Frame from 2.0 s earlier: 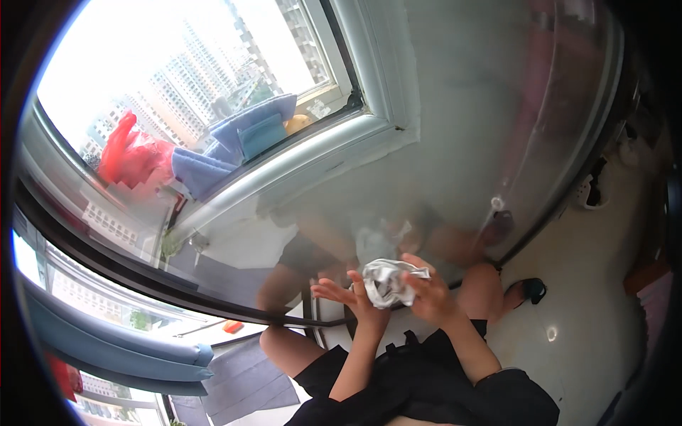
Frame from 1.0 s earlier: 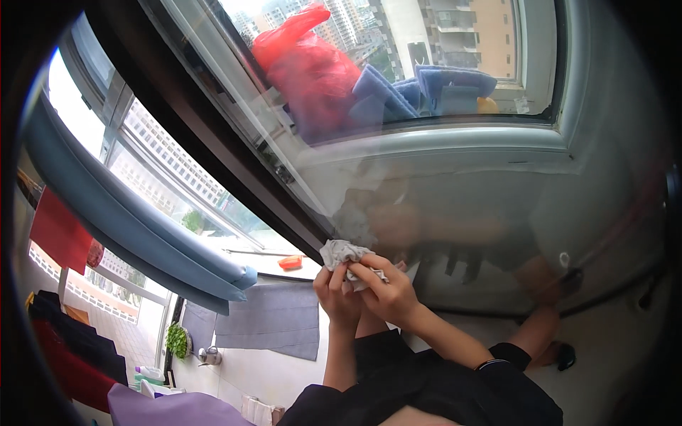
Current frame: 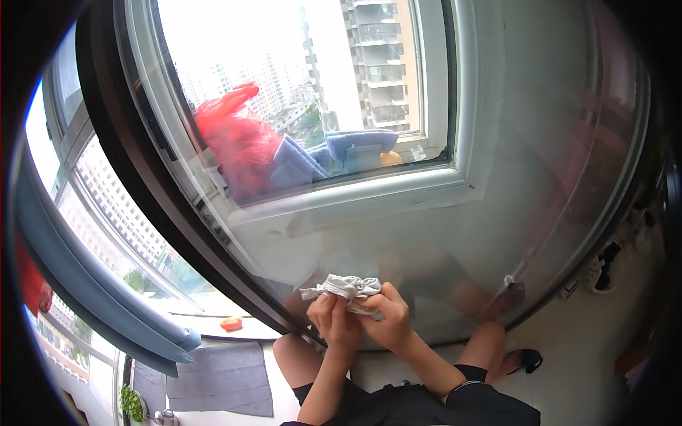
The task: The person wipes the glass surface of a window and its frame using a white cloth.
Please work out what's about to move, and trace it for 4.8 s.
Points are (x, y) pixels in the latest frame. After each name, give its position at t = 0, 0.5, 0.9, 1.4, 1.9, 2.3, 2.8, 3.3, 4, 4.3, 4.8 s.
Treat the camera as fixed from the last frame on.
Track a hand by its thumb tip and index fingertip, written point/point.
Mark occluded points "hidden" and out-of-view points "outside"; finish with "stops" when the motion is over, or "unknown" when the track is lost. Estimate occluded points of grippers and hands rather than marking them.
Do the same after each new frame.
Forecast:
white cloth: (347, 289) (529, 249) (503, 251) (360, 263) (520, 239) (372, 255) (504, 247) (417, 260) (354, 257) (359, 261) (405, 275)
left hand: (348, 300)/(340, 290) (523, 273)/(537, 253) (498, 279)/(508, 255) (358, 288)/(360, 272) (517, 267)/(520, 257) (371, 281)/(359, 254) (491, 260)/(499, 237) (415, 277)/(407, 256) (362, 277)/(339, 262) (368, 280)/(348, 271) (405, 289)/(388, 263)
right hand: (355, 307)/(360, 300) (529, 267)/(543, 257) (502, 263)/(511, 255) (374, 285)/(377, 274) (529, 253)/(530, 237) (368, 272)/(369, 260) (501, 251)/(517, 241) (410, 273)/(427, 253) (360, 277)/(370, 272) (368, 283)/(377, 273) (406, 279)/(408, 268)

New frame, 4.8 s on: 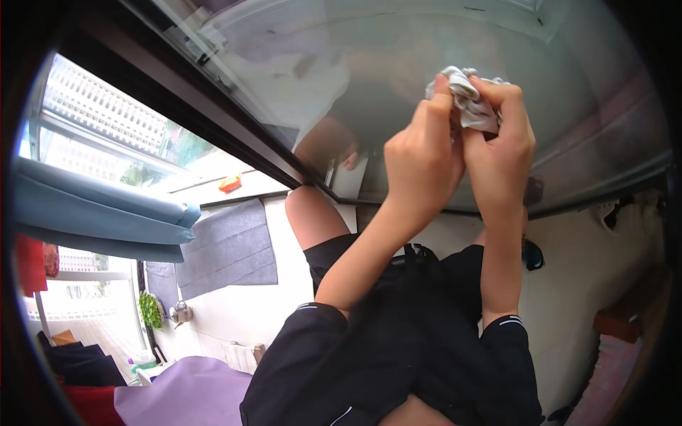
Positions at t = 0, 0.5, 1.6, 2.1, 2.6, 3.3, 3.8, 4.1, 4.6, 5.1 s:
white cloth: (465, 98) (462, 105) (457, 175) (449, 82) (448, 81) (419, 129) (461, 141) (451, 171) (581, 170) (486, 82)
left hand: (457, 120)/(441, 75) (457, 126)/(436, 87) (450, 182)/(441, 165) (444, 105)/(427, 77) (433, 102)/(429, 94) (417, 133)/(418, 131) (446, 160)/(436, 153) (444, 185)/(436, 175) (331, 133)/(321, 112) (362, 123)/(332, 105)
right hand: (466, 104)/(475, 86) (461, 109)/(473, 93) (460, 174)/(462, 181) (455, 100)/(457, 94) (451, 90)/(452, 88) (424, 128)/(429, 119) (462, 144)/(472, 134) (441, 186)/(462, 160) (603, 158)/(624, 145) (403, 77)/(422, 29)

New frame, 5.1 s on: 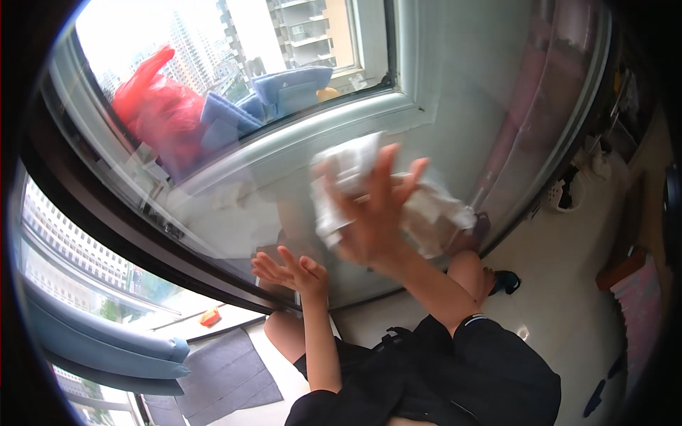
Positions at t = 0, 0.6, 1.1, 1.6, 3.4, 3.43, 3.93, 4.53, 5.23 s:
white cloth: (378, 197) (554, 129) (342, 236) (538, 143) (536, 132) (539, 143) (518, 191) (568, 99) (533, 182)
right hand: (319, 219)/(320, 178) (553, 122)/(567, 103) (261, 262)/(253, 247) (530, 141)/(546, 124) (534, 93)/(556, 72) (536, 110)/(554, 92) (511, 186)/(523, 170) (570, 31)/(598, 23) (526, 200)/(524, 176)

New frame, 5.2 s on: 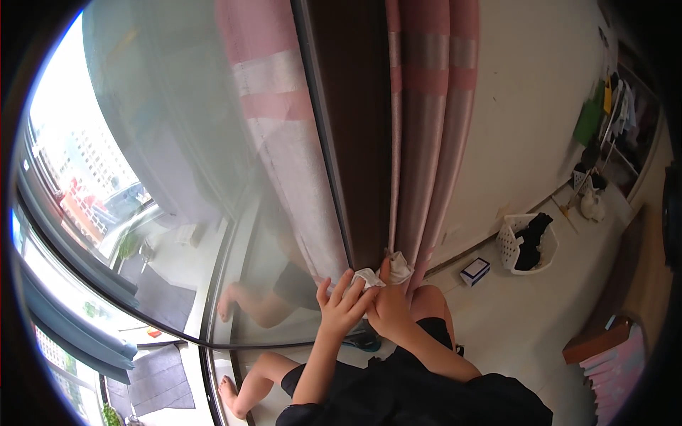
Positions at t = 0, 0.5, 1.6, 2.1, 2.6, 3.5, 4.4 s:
white cloth: (382, 274) (368, 184) (372, 177) (371, 327) (368, 185) (364, 337) outside
left hand: (366, 290)/(373, 284) (327, 204)/(329, 166) (348, 217)/(348, 188) (365, 326)/(361, 324) (344, 229)/(353, 207) (362, 346)/(359, 343) outside
right hand: (360, 297)/(367, 265) (361, 208)/(398, 149) (381, 198)/(380, 171) (375, 319)/(377, 317) (373, 182)/(383, 170) (361, 332)/(361, 329) outside

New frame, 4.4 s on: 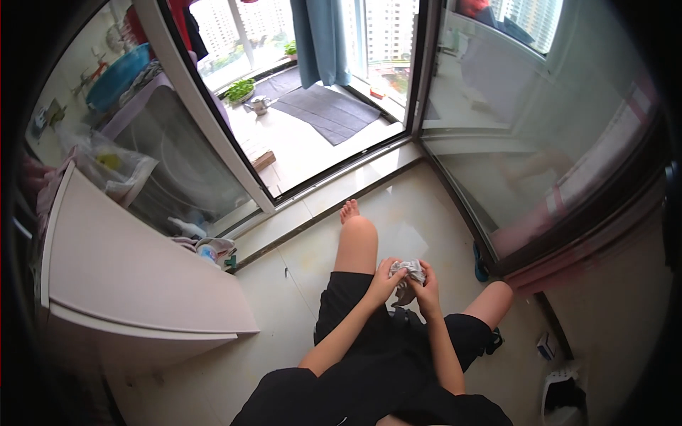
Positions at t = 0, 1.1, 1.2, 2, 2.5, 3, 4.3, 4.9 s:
white cloth: (406, 276) (285, 209) (287, 204) (291, 165) (245, 128) (184, 62) (175, 32) (216, 107)
left hand: (404, 269)/(401, 264) (284, 200)/(278, 194) (280, 200)/(275, 195) (283, 169)/(282, 154) (244, 135)/(236, 131) (179, 78)/(174, 73) (195, 98)/(168, 96) (194, 97)/(167, 96)
right hand: (407, 276)/(416, 260) (298, 226)/(284, 194) (296, 217)/(283, 192) (298, 146)/(286, 148) (252, 133)/(238, 123) (183, 77)/(177, 62) (181, 23)/(173, 23) (217, 107)/(208, 104)

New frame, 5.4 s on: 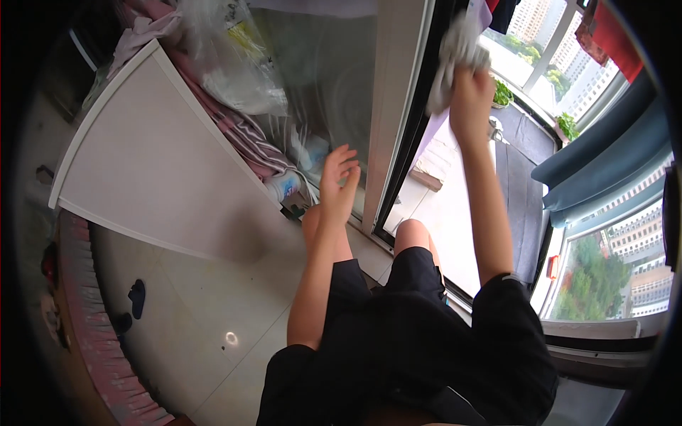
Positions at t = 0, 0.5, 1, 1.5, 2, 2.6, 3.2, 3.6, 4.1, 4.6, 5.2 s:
white cloth: (458, 59) (413, 191) (402, 170) (415, 110) (386, 207) (414, 260) (387, 281) (362, 308) (381, 280) (381, 282) (386, 277)
left hand: (359, 166)/(348, 145) (388, 187)/(372, 168) (387, 178)/(382, 153) (391, 101)/(398, 94) (381, 200)/(378, 202) (408, 265)/(405, 261) (379, 279)/(385, 282) (373, 302)/(374, 297) (377, 273)/(377, 267) (379, 279)/(383, 273) (382, 281)/(390, 274)
right hand: (459, 66)/(452, 72) (418, 186)/(417, 182) (396, 173)/(404, 152) (419, 133)/(417, 123) (392, 208)/(390, 207) (411, 260)/(409, 258) (379, 281)/(386, 276) (362, 317)/(373, 309) (393, 299)/(388, 283) (382, 290)/(386, 284) (388, 282)/(392, 272)

